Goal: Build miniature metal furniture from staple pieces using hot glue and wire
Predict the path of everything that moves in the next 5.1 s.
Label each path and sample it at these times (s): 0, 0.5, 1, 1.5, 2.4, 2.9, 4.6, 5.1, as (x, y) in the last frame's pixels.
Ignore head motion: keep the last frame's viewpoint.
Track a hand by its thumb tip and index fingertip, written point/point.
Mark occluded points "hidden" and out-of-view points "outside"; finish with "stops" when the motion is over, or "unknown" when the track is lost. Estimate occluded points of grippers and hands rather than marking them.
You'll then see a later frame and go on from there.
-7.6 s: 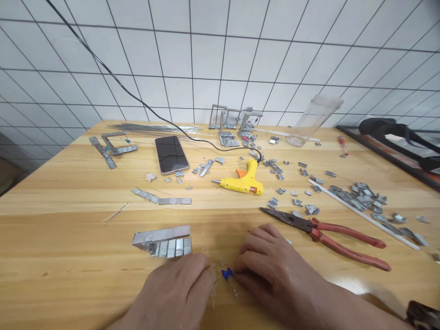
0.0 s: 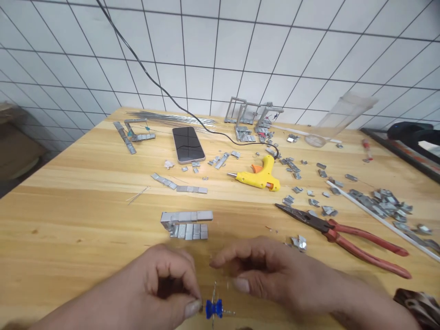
blue bow-shaped bead with wire pins: (214, 309) (221, 304) (223, 279) (225, 283) (226, 297) (199, 325) hidden hidden
left hand: (197, 304)/(195, 315) (207, 301)/(200, 311) (221, 284)/(215, 266) (238, 286)/(215, 286) (231, 305)/(219, 300) outside/(185, 326) unknown
right hand: (232, 291)/(214, 272) outside (242, 297)/(247, 301) (257, 282)/(253, 287) (238, 277)/(247, 278) (237, 273)/(236, 283) (221, 255)/(222, 267) (247, 232)/(241, 242)

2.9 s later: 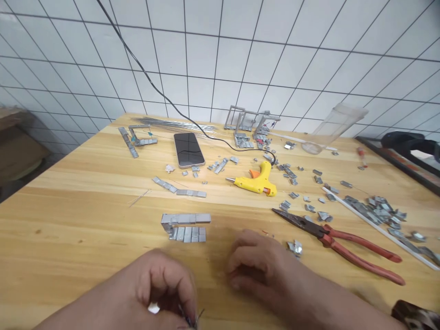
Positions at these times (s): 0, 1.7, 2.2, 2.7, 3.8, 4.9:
blue bow-shaped bead with wire pins: (195, 325) hidden hidden hidden (228, 300) hidden
right hand: (234, 277)/(232, 286) (219, 259)/(220, 271) (244, 236)/(238, 246) (249, 235)/(256, 251) (236, 231)/(235, 240) (226, 230)/(226, 240)

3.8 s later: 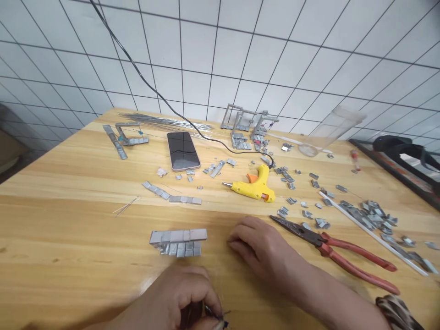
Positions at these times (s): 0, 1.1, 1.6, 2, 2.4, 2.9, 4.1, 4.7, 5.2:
right hand: (233, 242)/(232, 251) (223, 241)/(222, 252) (221, 249)/(220, 258) (216, 240)/(217, 254) (219, 239)/(214, 252) (222, 246)/(220, 262) (225, 257)/(222, 274) (219, 250)/(210, 264) (230, 252)/(221, 259)

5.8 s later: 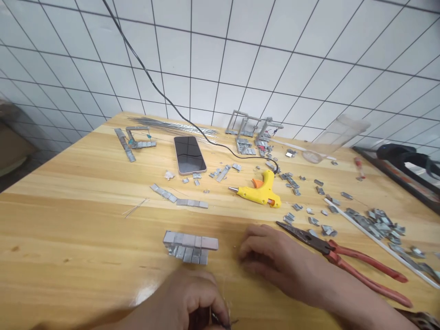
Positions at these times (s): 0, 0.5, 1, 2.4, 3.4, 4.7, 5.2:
blue bow-shaped bead with wire pins: (228, 327) (229, 327) (228, 326) hidden outside hidden (238, 295)
right hand: (249, 260)/(247, 269) (246, 235)/(245, 246) (255, 249)/(247, 249) (246, 169)/(249, 169) (263, 192)/(253, 183) (242, 311)/(240, 311) (237, 283)/(240, 283)

